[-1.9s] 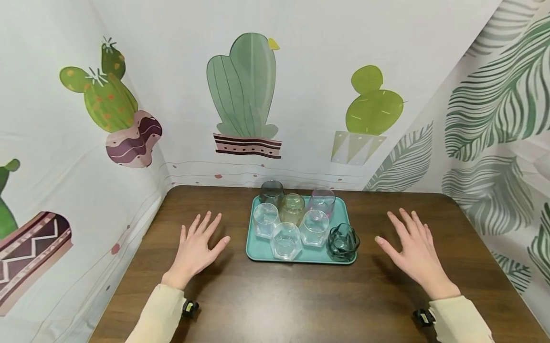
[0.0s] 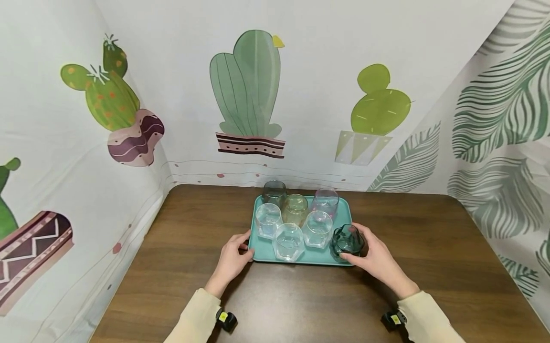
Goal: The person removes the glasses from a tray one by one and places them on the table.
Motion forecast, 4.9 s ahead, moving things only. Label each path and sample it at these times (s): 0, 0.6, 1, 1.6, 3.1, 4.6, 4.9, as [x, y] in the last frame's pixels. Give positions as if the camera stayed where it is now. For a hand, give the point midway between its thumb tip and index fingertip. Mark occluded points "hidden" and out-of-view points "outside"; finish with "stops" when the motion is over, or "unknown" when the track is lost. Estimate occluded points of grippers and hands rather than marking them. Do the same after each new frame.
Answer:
dark green glass: [347, 242] [354, 236] [362, 229] [377, 217] [377, 197] [370, 195] [370, 196]
right hand: [348, 240] [356, 233] [364, 228] [380, 213] [380, 192] [382, 191] [387, 195]

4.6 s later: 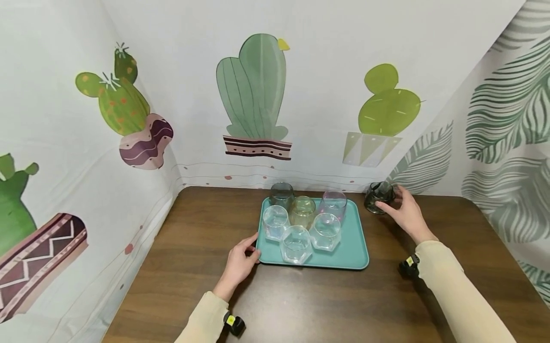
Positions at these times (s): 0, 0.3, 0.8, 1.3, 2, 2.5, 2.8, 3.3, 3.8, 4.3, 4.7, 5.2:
clear hexagonal glass: [326, 232] [326, 232] [326, 232] [326, 232] [326, 232] [326, 232] [325, 231] [325, 231] [325, 232] [326, 232] [334, 235] [353, 235]
right hand: [392, 193] [397, 197] [388, 209] [370, 223] [342, 234] [332, 231] [330, 229] [329, 229] [329, 228] [329, 229] [339, 231] [358, 231]

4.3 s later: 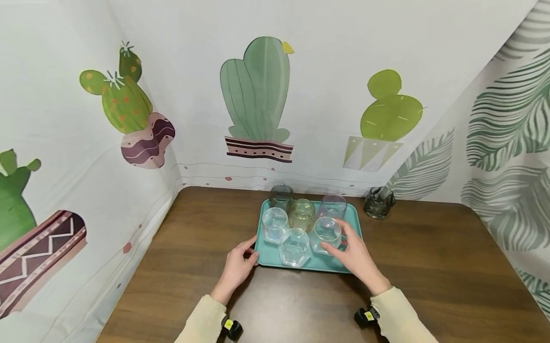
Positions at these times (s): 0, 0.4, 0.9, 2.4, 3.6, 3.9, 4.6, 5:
clear hexagonal glass: [326, 235] [334, 238] [353, 239] [407, 229] [416, 211] [416, 207] [412, 204] [411, 204]
right hand: [329, 232] [338, 235] [358, 235] [414, 226] [427, 206] [426, 203] [422, 200] [426, 203]

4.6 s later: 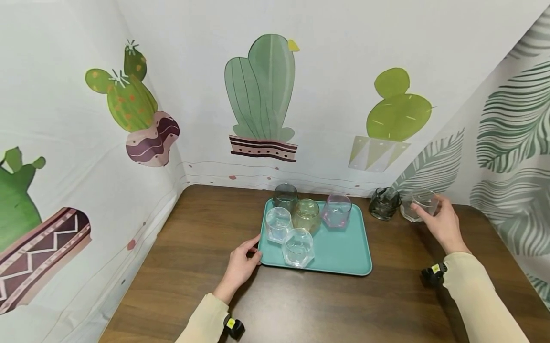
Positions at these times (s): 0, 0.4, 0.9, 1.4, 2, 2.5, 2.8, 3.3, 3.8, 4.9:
clear hexagonal glass: [298, 248] [298, 248] [298, 248] [298, 248] [298, 248] [298, 248] [298, 248] [298, 248] [298, 247] [330, 244]
right hand: [429, 201] [433, 204] [431, 215] [409, 225] [375, 236] [344, 243] [329, 246] [307, 250] [303, 247] [332, 240]

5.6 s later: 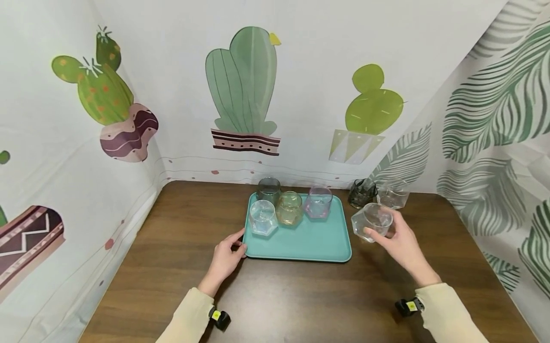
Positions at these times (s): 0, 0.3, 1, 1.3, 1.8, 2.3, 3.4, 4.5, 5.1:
clear hexagonal glass: [371, 222] [391, 217] [426, 207] [433, 202] [430, 198] [426, 200] [424, 197] stops
right hand: [376, 220] [396, 215] [434, 202] [440, 199] [439, 196] [435, 198] [434, 196] [436, 199] [434, 206]

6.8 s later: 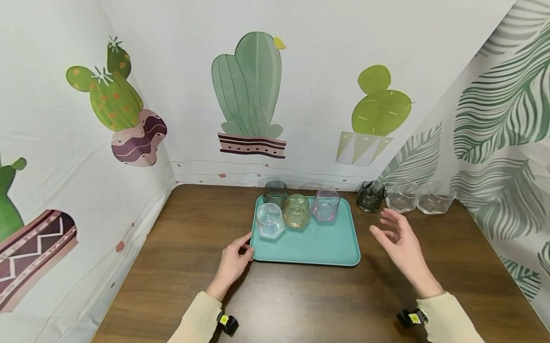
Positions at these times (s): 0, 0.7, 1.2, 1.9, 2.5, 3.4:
light purple glass: [326, 205] [326, 205] [326, 205] [326, 206] [327, 208] [334, 219]
right hand: [380, 219] [348, 210] [336, 203] [331, 200] [332, 201] [336, 213]

